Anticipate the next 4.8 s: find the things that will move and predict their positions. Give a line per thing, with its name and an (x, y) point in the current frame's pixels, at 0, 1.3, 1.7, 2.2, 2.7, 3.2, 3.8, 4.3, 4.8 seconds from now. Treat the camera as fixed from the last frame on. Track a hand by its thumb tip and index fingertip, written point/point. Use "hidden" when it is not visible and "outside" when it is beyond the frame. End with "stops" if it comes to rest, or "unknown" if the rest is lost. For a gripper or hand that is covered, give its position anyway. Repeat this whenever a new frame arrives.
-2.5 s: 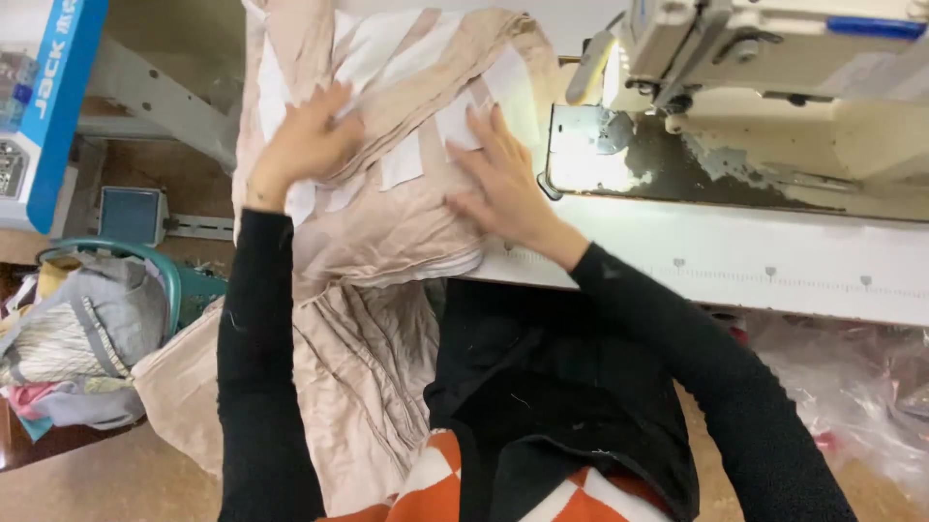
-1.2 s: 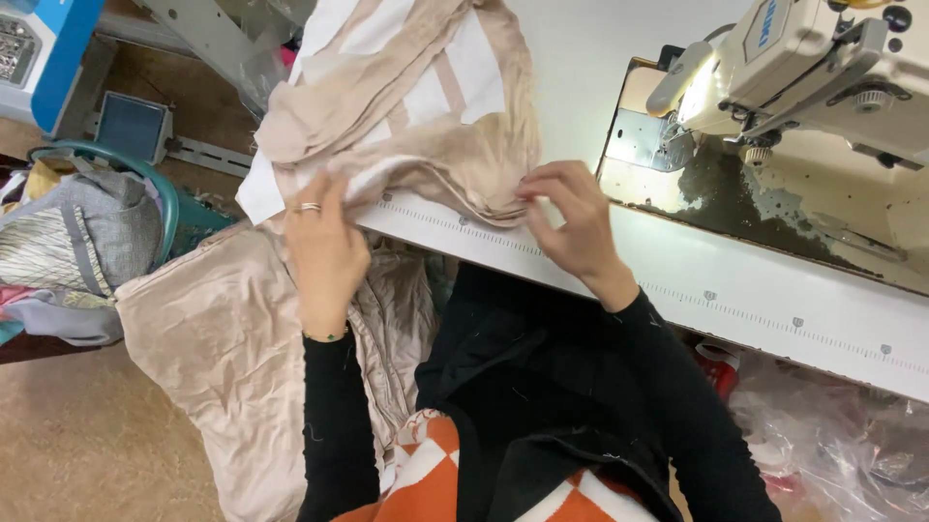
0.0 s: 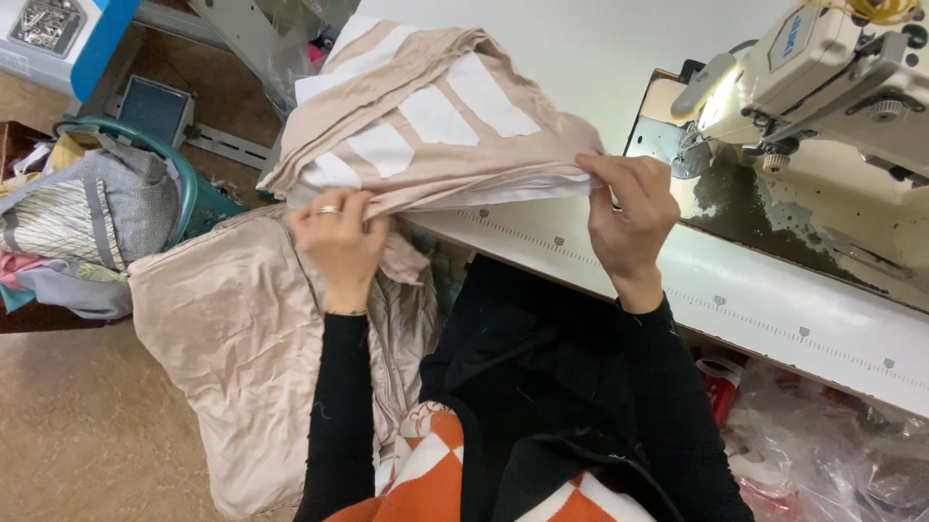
beige fabric piece with white strips: (428, 128) (538, 238) (561, 214) (554, 191) (541, 198) (531, 221) (486, 241) (493, 240) (498, 237)
left hand: (381, 209)/(376, 204) outside (569, 135)/(582, 111) (612, 131)/(637, 132) (613, 190)/(605, 177) (485, 201)/(495, 175) (463, 220)/(459, 227) (445, 215)/(436, 220) (482, 177)/(500, 176)
right hand: (585, 169)/(570, 165) (724, 339)/(699, 316) (695, 311)/(709, 274) (659, 172)/(668, 159) (649, 195)/(627, 187) (562, 158)/(548, 172) (477, 198)/(466, 208) (520, 161)/(518, 186) (529, 123)/(512, 121)

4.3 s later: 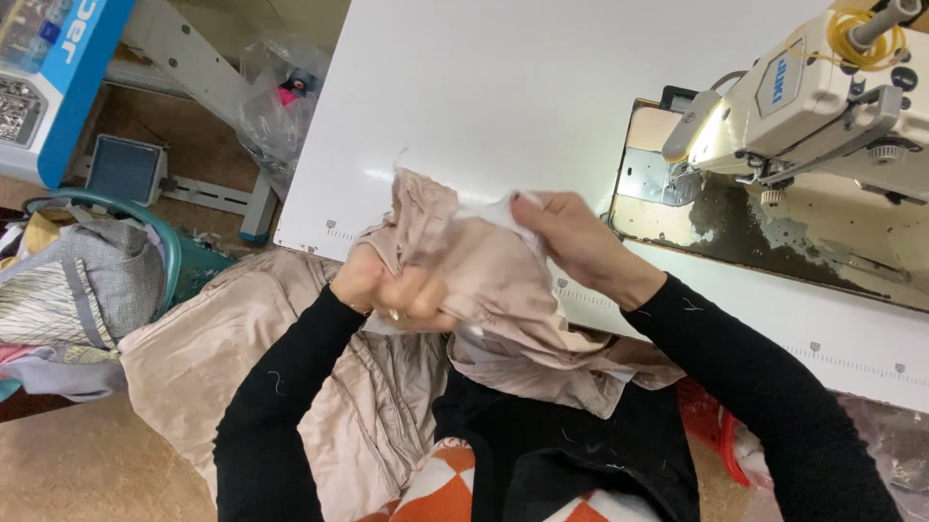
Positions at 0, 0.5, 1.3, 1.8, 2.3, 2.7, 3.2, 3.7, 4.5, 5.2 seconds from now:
beige fabric piece with white strips: (493, 297) (501, 305) (513, 316) (511, 322) (591, 250) (602, 242) (560, 244) (594, 245) (590, 277) (440, 259)
left hand: (442, 282)/(434, 288) (477, 246)/(496, 245) (494, 207)/(501, 222) (293, 46)/(248, 142) (485, 89)/(502, 74) (489, 94)/(493, 94) (459, 6)/(415, 64) (535, 11)/(475, 71) (504, 53)/(466, 73) (299, 41)/(297, 66)
right hand: (510, 212)/(510, 234) (519, 188)/(501, 187) (589, 378)/(614, 375) (718, 402)/(714, 405) (887, 309)/(876, 304) (764, 284)/(773, 271) (623, 455)/(664, 445) (668, 391)/(678, 365) (773, 428)/(786, 433) (609, 429)/(637, 438)

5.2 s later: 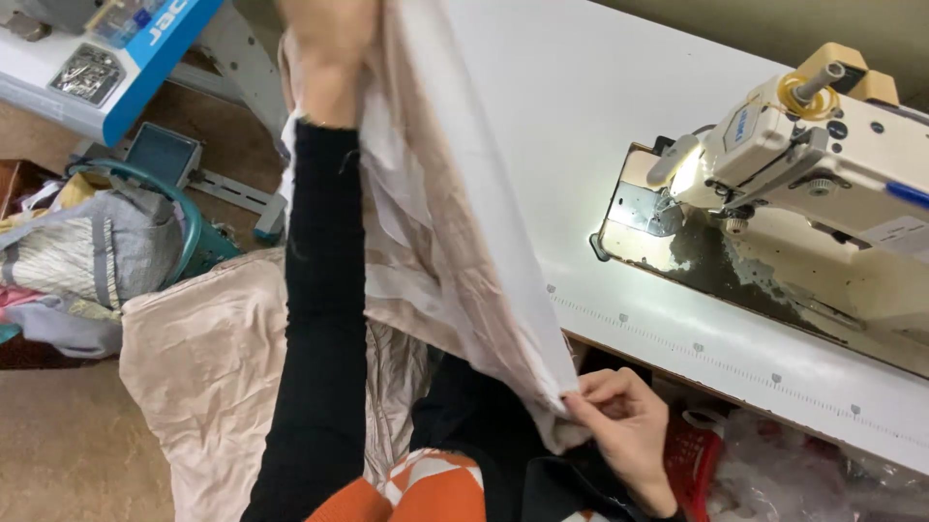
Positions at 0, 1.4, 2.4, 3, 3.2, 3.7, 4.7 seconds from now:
beige fabric piece with white strips: (443, 232) (541, 244) (565, 213) (568, 209) (543, 223) (540, 211) (559, 152)
left hand: (355, 44)/(349, 63) (647, 234)/(667, 219) (663, 193)/(669, 172) (567, 198)/(560, 156) (533, 218)/(513, 166) (520, 132)/(525, 100) (712, 106)/(707, 100)
right hand: (573, 403)/(597, 412) (644, 242)/(675, 213) (646, 273)/(655, 264) (685, 355)/(680, 352) (616, 374)/(613, 374) (616, 382)/(609, 403) (649, 287)/(645, 289)

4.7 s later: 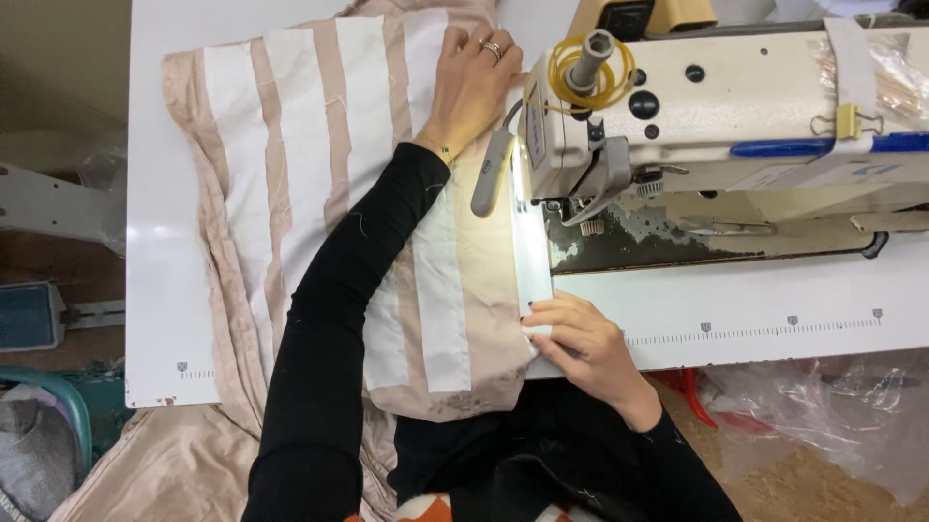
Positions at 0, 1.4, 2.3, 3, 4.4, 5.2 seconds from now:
beige fabric piece with white strips: (363, 218) (369, 265) (345, 206) (346, 220) (369, 317) (347, 409)
left hand: (521, 62)/(511, 60) (525, 366)/(534, 333) (512, 241)/(517, 228) (381, 114)/(381, 85) (395, 202)/(407, 200) (267, 398)/(305, 405)
right hand: (531, 338)/(529, 338) (544, 364)/(541, 347) (543, 236)/(539, 222) (479, 353)/(475, 306) (436, 259)/(414, 214) (330, 292)/(321, 310)

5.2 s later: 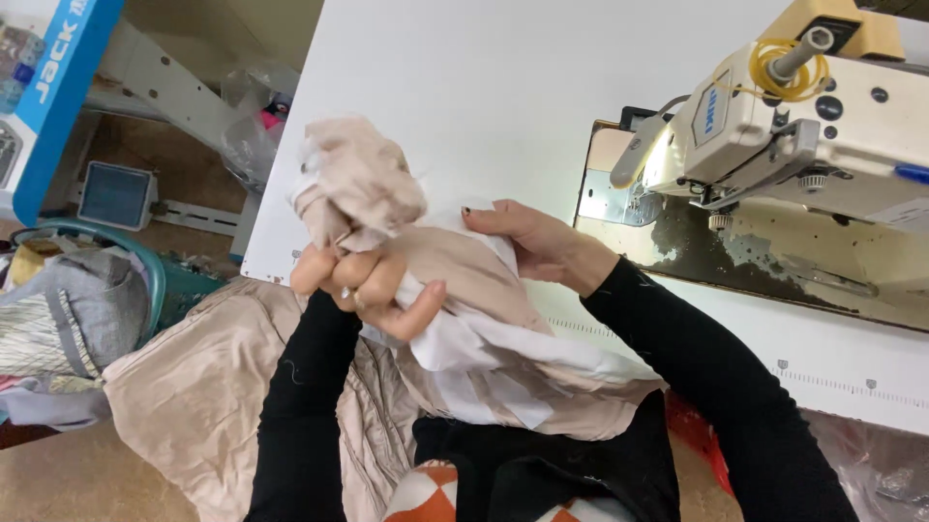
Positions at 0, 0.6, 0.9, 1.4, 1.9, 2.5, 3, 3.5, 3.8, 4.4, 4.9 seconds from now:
beige fabric piece with white strips: (464, 304) (474, 332) (470, 320) (473, 331) (520, 254) (519, 245) (544, 263) (544, 272) (572, 334) (466, 270) (509, 287)
left hand: (423, 262)/(449, 279) (466, 252)/(489, 254) (433, 216)/(451, 214) (281, 187)/(348, 168) (396, 79)/(403, 103) (401, 67)/(386, 108) (465, 8)/(416, 66) (442, 18)/(397, 82) (397, 147)/(400, 138) (518, 89)/(531, 73) (634, 240)/(630, 228)
right hand: (469, 209)/(453, 224) (490, 240)/(473, 237) (525, 357)/(520, 328) (682, 386)/(662, 376) (783, 362)/(788, 369) (675, 384)/(668, 374) (640, 409)/(641, 373) (671, 383)/(671, 378) (816, 461)/(828, 462) (573, 451)/(599, 459) (623, 304)/(623, 299)

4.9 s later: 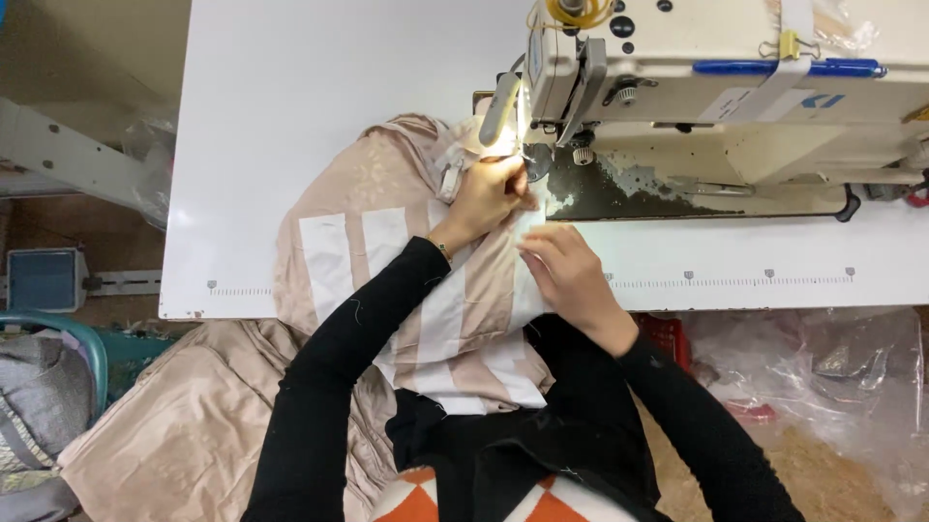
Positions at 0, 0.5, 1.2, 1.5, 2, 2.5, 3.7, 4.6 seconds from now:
beige fabric piece with white strips: (421, 268) (419, 255) (426, 249) (423, 245) (433, 202) (430, 193) (424, 196) (420, 185)
left hand: (531, 198)/(523, 188) (510, 218)/(519, 188) (512, 197)/(524, 173) (513, 195)/(524, 171) (510, 133)/(510, 104) (465, 186)/(447, 140) (532, 313)/(531, 276) (514, 274)/(516, 274)
right hand: (523, 258)/(521, 252) (511, 233)/(528, 191) (559, 145)/(564, 144) (527, 227)/(527, 222) (525, 256)/(528, 250) (527, 294)/(531, 289) (539, 295)/(534, 274) (542, 273)/(543, 276)

